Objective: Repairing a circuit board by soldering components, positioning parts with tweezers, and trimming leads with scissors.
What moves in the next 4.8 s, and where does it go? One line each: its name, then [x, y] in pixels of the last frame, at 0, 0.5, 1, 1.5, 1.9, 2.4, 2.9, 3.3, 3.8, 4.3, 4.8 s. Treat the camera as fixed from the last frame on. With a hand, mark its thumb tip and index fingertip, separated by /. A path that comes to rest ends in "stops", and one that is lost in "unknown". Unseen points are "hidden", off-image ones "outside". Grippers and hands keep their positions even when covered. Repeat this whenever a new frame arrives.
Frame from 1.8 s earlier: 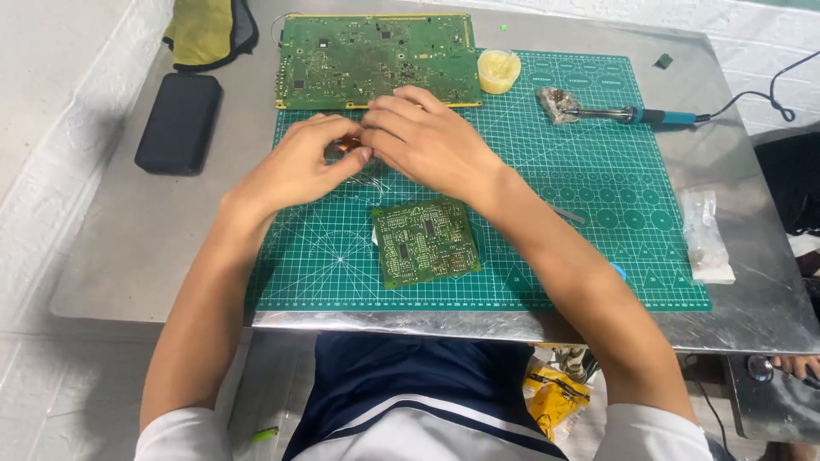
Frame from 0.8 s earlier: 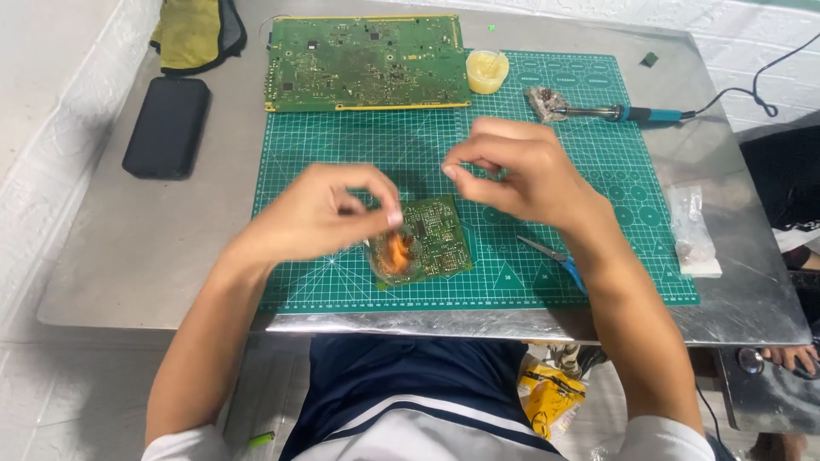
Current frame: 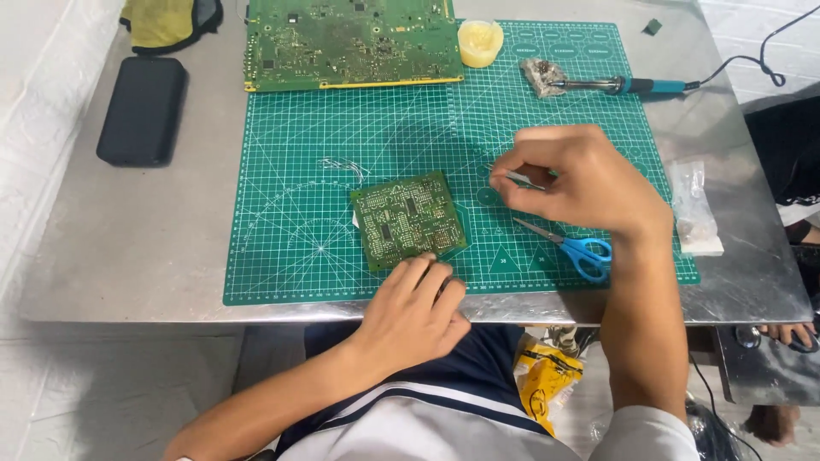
copper wire coil: [348, 239] [327, 235] [316, 254] [268, 277] [241, 267] [181, 252] [210, 245] [233, 241] [212, 208] [195, 204] [195, 204]
blue-handled scissors: [573, 248] [573, 248] [573, 248] [573, 248] [567, 248] [497, 268] [323, 238] [337, 238] [386, 218] [632, 248] [632, 244]
left hand: [452, 306]/[454, 293] [363, 207]/[370, 211] [361, 226]/[365, 226] [314, 248]/[318, 249] [284, 233]/[290, 232] [246, 208]/[252, 204] [261, 212]/[264, 209] [271, 211]/[273, 210] [230, 194]/[234, 192] [295, 137]/[289, 118] [341, 135]/[356, 123]
right hand: [497, 184]/[498, 185] [578, 148]/[579, 153] [510, 266]/[532, 249] [545, 211]/[547, 211] [592, 278]/[597, 250] [529, 291]/[517, 272] [344, 267]/[356, 254] [349, 261]/[357, 249] [394, 247]/[404, 252] [633, 269]/[652, 262] [607, 232]/[620, 210]

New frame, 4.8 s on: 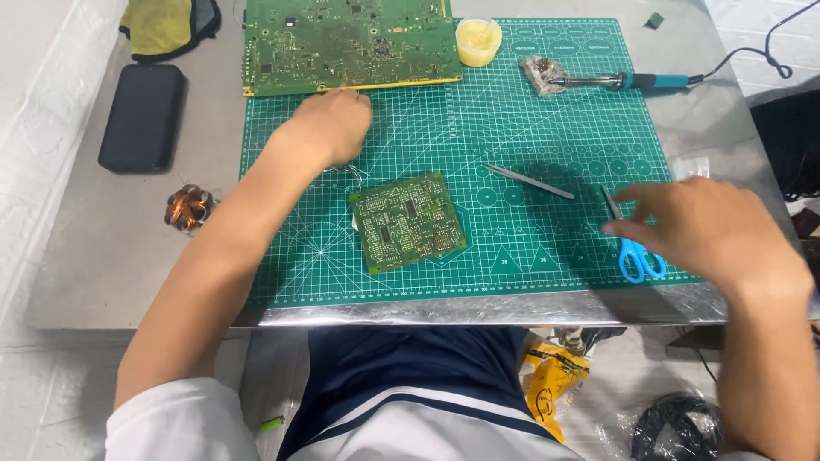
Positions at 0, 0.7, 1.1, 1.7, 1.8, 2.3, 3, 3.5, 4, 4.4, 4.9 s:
short piece of thin copper wire: hidden hidden hidden hidden hidden hidden [441, 154] [433, 168] [400, 257] [408, 257] [409, 259]
left hand: [340, 136]/[355, 123] [395, 143]/[403, 130] [388, 146]/[405, 139] [399, 148]/[399, 148] [388, 154]/[398, 145] [384, 104]/[384, 112] [428, 160]/[424, 154] [430, 178]/[432, 169] [380, 286]/[389, 292] [394, 276]/[400, 279] [390, 273]/[401, 268]
right hand: [608, 230]/[621, 207] [450, 156]/[450, 143] [469, 155]/[465, 142] [465, 155]/[459, 141] [465, 154]/[461, 141] [458, 150]/[459, 136] [447, 153]/[450, 153] [438, 170]/[444, 168] [464, 155]/[451, 156] [464, 187]/[435, 164] [490, 266]/[475, 244]

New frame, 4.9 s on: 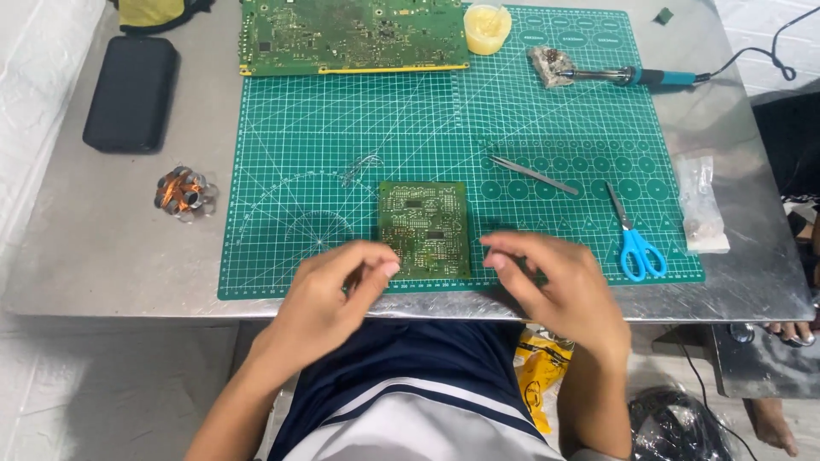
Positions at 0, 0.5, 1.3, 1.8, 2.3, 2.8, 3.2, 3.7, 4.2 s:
short piece of thin copper wire: [413, 257] [439, 301] [432, 272] [434, 266] [435, 262] stops
left hand: [393, 271]/[404, 266] [426, 311]/[432, 306] [410, 275]/[418, 281] [407, 270]/[410, 277] stops
right hand: [495, 266]/[480, 243] [447, 309]/[449, 298] [457, 270]/[450, 274] [456, 266]/[452, 268] [457, 262]/[459, 269] [485, 249]/[484, 248] stops

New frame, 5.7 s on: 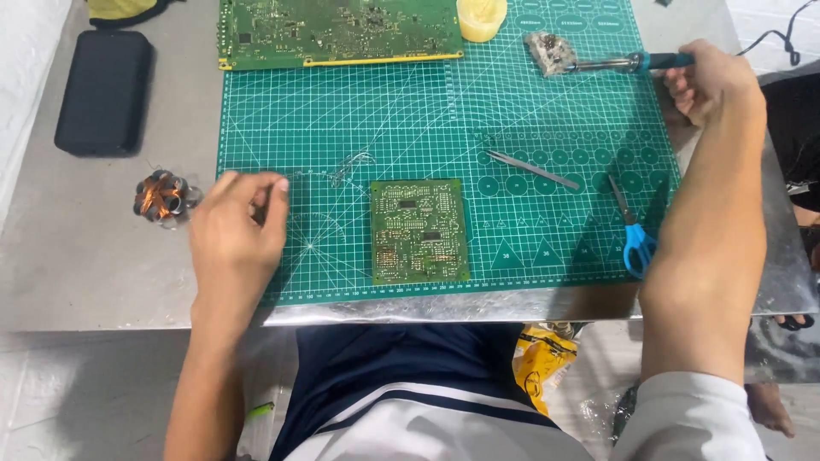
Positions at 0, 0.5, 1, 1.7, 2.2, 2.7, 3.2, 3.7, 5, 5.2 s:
teal soldering iron: [647, 61] outside [624, 69] [614, 78] [575, 124] [563, 156] [556, 165] [556, 168] stops
left hand: [280, 185]/[284, 183] [353, 154]/[343, 121] [317, 112]/[326, 111] [342, 137]/[337, 153] [407, 181]/[423, 174] [412, 246]/[421, 244] [417, 243]/[433, 253] [419, 236]/[431, 251] [415, 231]/[437, 249] [414, 231]/[439, 249]
right hand: [681, 49]/[676, 69] outside/[734, 11] [690, 19]/[666, 52] [676, 25]/[653, 58] [613, 63]/[599, 95] [589, 94]/[582, 126] [599, 100]/[577, 142] [599, 104]/[578, 142] [595, 109]/[572, 143] [594, 109]/[571, 143]

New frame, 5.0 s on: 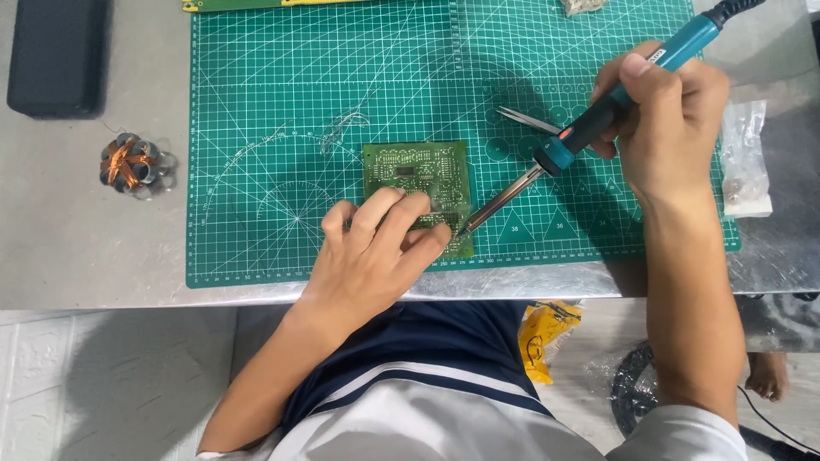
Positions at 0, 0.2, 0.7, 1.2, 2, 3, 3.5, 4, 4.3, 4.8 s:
left hand: [410, 211]/[436, 231] [409, 211]/[437, 231] [318, 163]/[346, 159] [273, 121]/[270, 117] [380, 243]/[398, 230] [415, 227]/[425, 235] stops
right hand: [632, 61]/[599, 105] [630, 61]/[598, 104] [654, 53]/[617, 102] [647, 56]/[619, 94] [651, 57]/[619, 99] [631, 62]/[602, 105] [636, 60]/[605, 107] [634, 63]/[606, 108] stops

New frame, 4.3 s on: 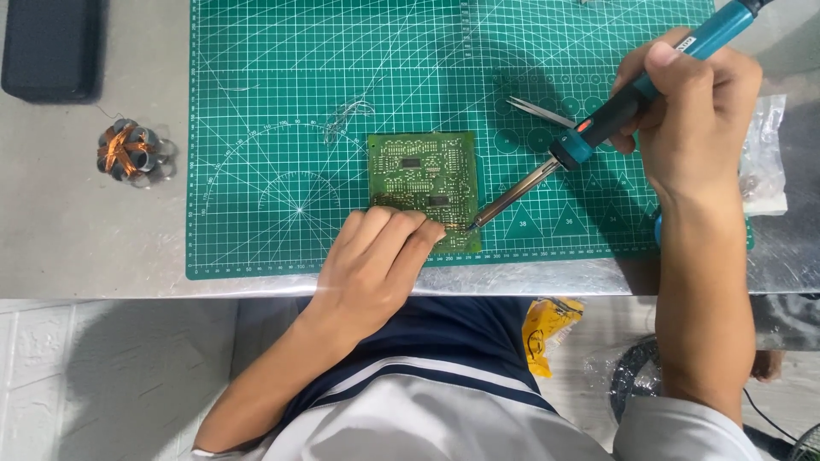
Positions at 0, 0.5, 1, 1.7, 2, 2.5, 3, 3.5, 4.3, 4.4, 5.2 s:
teal soldering iron: [588, 134] [588, 133] [588, 133] [587, 135] [584, 135] [613, 125] [673, 76] outside outside stops
left hand: [426, 222]/[433, 231] [424, 222]/[434, 231] [424, 220]/[434, 229] [424, 220]/[434, 230] [422, 221]/[432, 230] [422, 220]/[432, 230] [433, 231]/[433, 231] [407, 246]/[423, 238] [388, 244]/[413, 236] [393, 242]/[417, 234] [417, 240]/[439, 229]
right hand: [654, 54]/[621, 97] [654, 54]/[621, 95] [654, 53]/[621, 97] [657, 54]/[626, 97] [652, 56]/[617, 104] [697, 50]/[656, 75] outside/[729, 31] outside/[801, 1] outside/[746, 5] outside [459, 276]/[456, 229]

